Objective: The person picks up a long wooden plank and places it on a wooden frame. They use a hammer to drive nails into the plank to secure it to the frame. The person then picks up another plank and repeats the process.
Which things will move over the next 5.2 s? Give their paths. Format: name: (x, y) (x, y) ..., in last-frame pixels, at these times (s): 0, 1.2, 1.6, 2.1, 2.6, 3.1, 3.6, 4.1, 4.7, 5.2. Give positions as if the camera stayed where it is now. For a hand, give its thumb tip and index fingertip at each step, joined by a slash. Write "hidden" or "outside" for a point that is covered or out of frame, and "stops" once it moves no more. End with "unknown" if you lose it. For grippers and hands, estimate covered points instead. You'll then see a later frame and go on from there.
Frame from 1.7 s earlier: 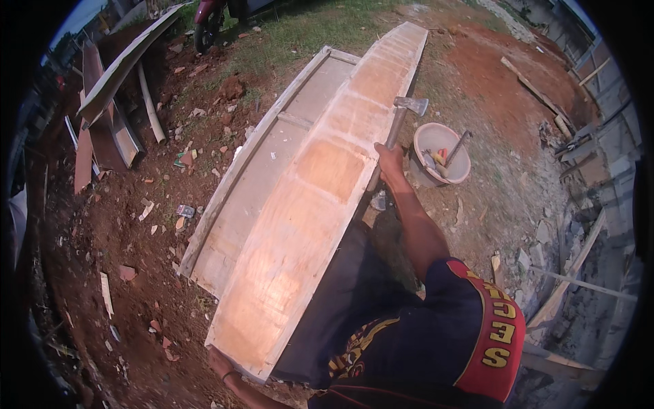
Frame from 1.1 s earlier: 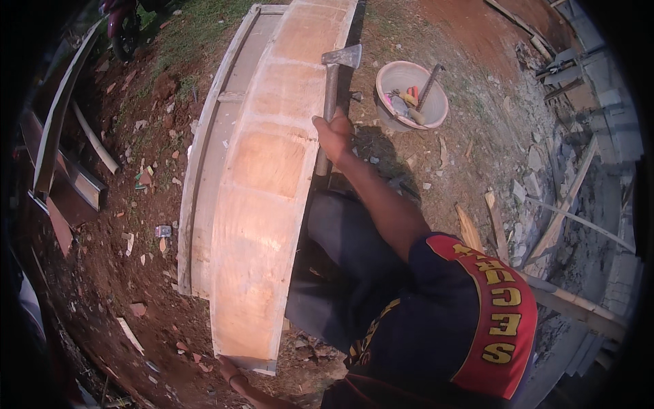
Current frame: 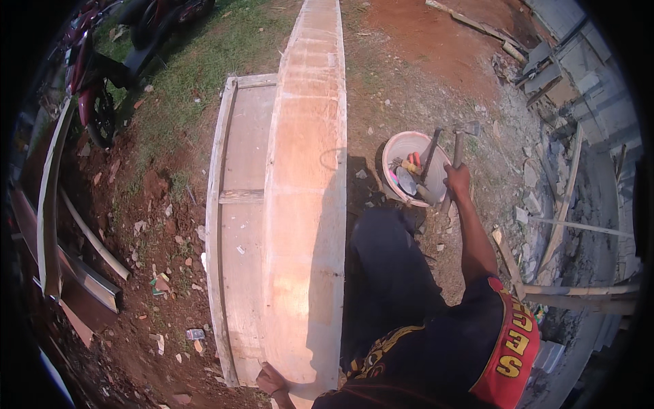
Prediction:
long plywood plank: (307, 199) (321, 181) (328, 174) (325, 180) (327, 180) (328, 187) (341, 186) (343, 183) (337, 181) (319, 212)
hatchet-style hammer with wooden handle: (457, 158) (372, 64) (378, 61) (371, 61) (372, 60) (367, 70) (322, 39) (309, 46) (332, 43) (398, 164)
left hand: (265, 363)/(273, 373) (274, 370)/(280, 380) (283, 380)/(276, 381) (283, 388)/(275, 382) (284, 388)/(276, 383) (288, 388)/(278, 384) (280, 370)/(272, 371) (279, 368)/(276, 373) (279, 376)/(283, 385) (271, 370)/(278, 378)
right hand: (439, 163)/(446, 166) (360, 84)/(355, 84) (364, 76)/(359, 76) (357, 77)/(352, 77) (357, 75)/(351, 75) (355, 87)/(353, 89) (316, 37)/(316, 43) (307, 46)/(312, 52) (326, 57)/(339, 63) (396, 178)/(399, 177)

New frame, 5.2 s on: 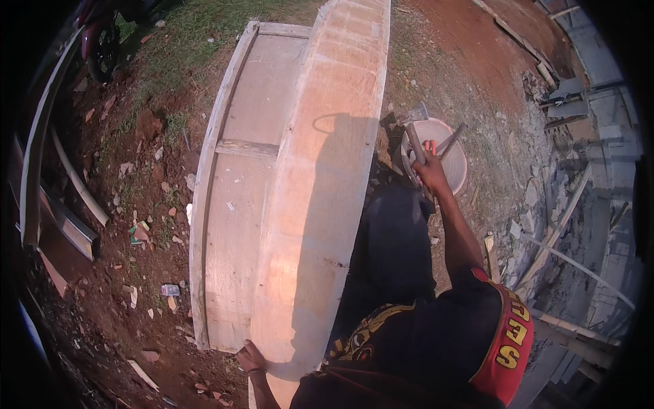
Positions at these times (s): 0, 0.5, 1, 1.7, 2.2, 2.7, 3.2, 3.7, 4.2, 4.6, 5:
long plywood plank: (322, 179) (296, 236) (294, 267) (287, 296) (302, 296) (314, 298) (309, 294) (307, 296) (323, 284) (322, 259) (324, 213)
left hand: (246, 340)/(253, 349) (241, 328)/(247, 337) (243, 326)/(250, 332) (242, 397)/(252, 392) (258, 402)/(269, 393) (270, 397)/(263, 394) (256, 395)/(257, 387) (267, 392)/(260, 388) (266, 396)/(260, 393) (265, 398)/(259, 395) unknown
right hand: (413, 162)/(415, 161) (389, 210)/(391, 206) (350, 159)/(341, 158) (345, 143)/(336, 145) (363, 139)/(353, 139) (374, 141)/(364, 140) (370, 128)/(362, 128) (365, 128)/(358, 128) (370, 145)/(361, 141) (377, 124)/(369, 121) (362, 85)/(367, 92)

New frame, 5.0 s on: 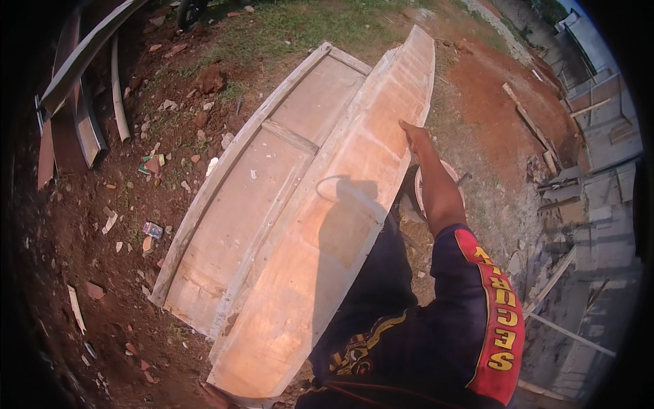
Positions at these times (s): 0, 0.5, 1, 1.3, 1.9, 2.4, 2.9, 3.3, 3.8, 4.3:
long plywood plank: (332, 215) (339, 223) (326, 228) (320, 263) (300, 285) (289, 306) (287, 317) (284, 329) (285, 317) (284, 310)
small metal nail: hidden hidden hidden hidden hidden hidden hidden hidden (231, 392) (209, 384)
right hand: (400, 117)/(401, 125) (398, 120)/(408, 135) (396, 120)/(409, 133) (396, 115)/(406, 122) (229, 365)/(218, 345) (233, 363)/(211, 352) (237, 359)/(211, 355) (235, 357)/(209, 353) stops

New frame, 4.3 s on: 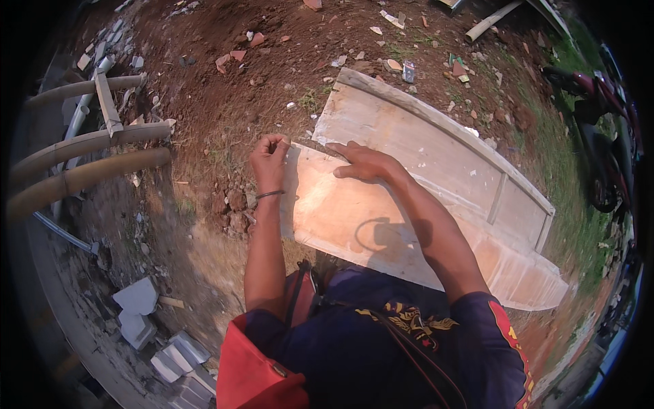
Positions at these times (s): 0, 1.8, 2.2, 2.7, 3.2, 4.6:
long plywood plank: (429, 235) (431, 248) (424, 254) (421, 223) (435, 251) (421, 234)
left hand: (284, 140)/(283, 141) (284, 151)/(288, 152) (272, 137)/(273, 136) (264, 128)/(265, 121) (271, 137)/(274, 140) (297, 148)/(306, 141)
right hand: (338, 175)/(331, 144) (461, 233)/(470, 224) (434, 322)/(429, 319) (427, 308)/(423, 302) (427, 315)/(421, 311) (358, 197)/(357, 170)

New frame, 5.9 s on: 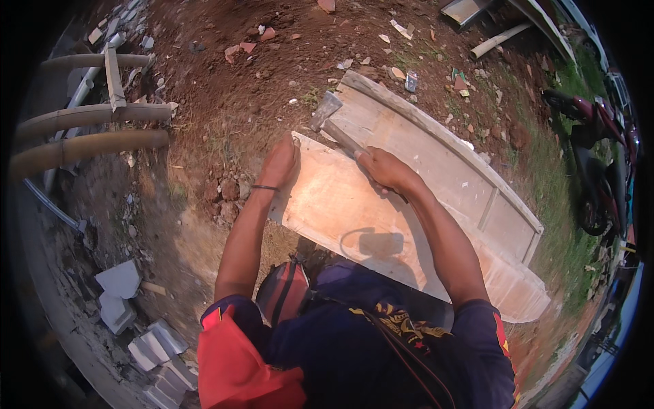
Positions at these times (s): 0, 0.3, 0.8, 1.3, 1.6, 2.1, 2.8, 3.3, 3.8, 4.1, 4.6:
hatchet-style hammer with wooden handle: (345, 139) (348, 147) (341, 143) (326, 141) (328, 135) (325, 144) (356, 167) (356, 167) (336, 144) (331, 137) (339, 152)
left hand: (297, 142)/(290, 145) (304, 146)/(290, 131) (313, 145)/(293, 128) (312, 148)/(299, 134) (313, 147)/(298, 134) (312, 145)/(292, 128) (315, 144)/(293, 126) (306, 157)/(300, 128) (308, 157)/(302, 126) (307, 157)/(298, 127) (309, 158)/(305, 129)
right hand: (358, 155)/(367, 167) (358, 159)/(366, 173) (355, 163)/(365, 167) (347, 177)/(362, 167) (350, 174)/(363, 164) (345, 179)/(360, 168) (373, 198)/(384, 197) (371, 201)/(386, 198) (358, 188)/(368, 178) (350, 178)/(365, 169) (346, 182)/(362, 173)

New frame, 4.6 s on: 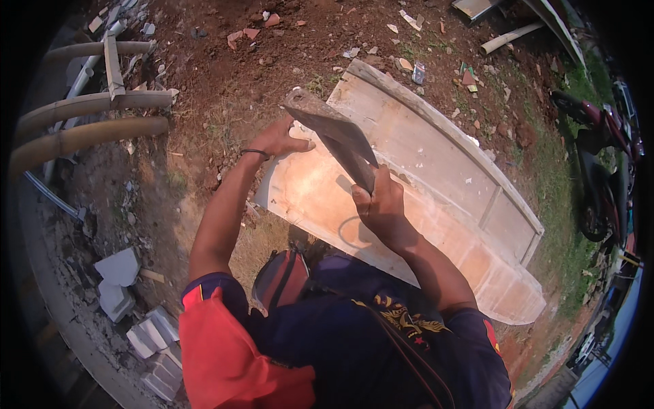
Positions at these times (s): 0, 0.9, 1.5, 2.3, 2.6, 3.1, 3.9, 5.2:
long plywood plank: (411, 230) (413, 231) (414, 232) (414, 230) (415, 231) (416, 230) (427, 253) (473, 263)
hatchet-style hammer with wooden handle: (342, 145) (336, 128) (332, 146) (333, 133) (336, 139) (339, 116) (439, 180) (419, 363)
left hand: (311, 149)/(308, 119) (311, 147)/(305, 119) (308, 146)/(304, 116) (310, 148)/(304, 118) (308, 146)/(301, 113) (307, 149)/(296, 116) (289, 128)/(283, 108) (481, 228)/(473, 222)
right hand: (348, 177)/(365, 168) (356, 168)/(372, 163) (348, 174)/(363, 168) (354, 169)/(369, 165) (352, 174)/(368, 165) (355, 169)/(370, 158) (432, 223)/(441, 223) (418, 354)/(414, 355)

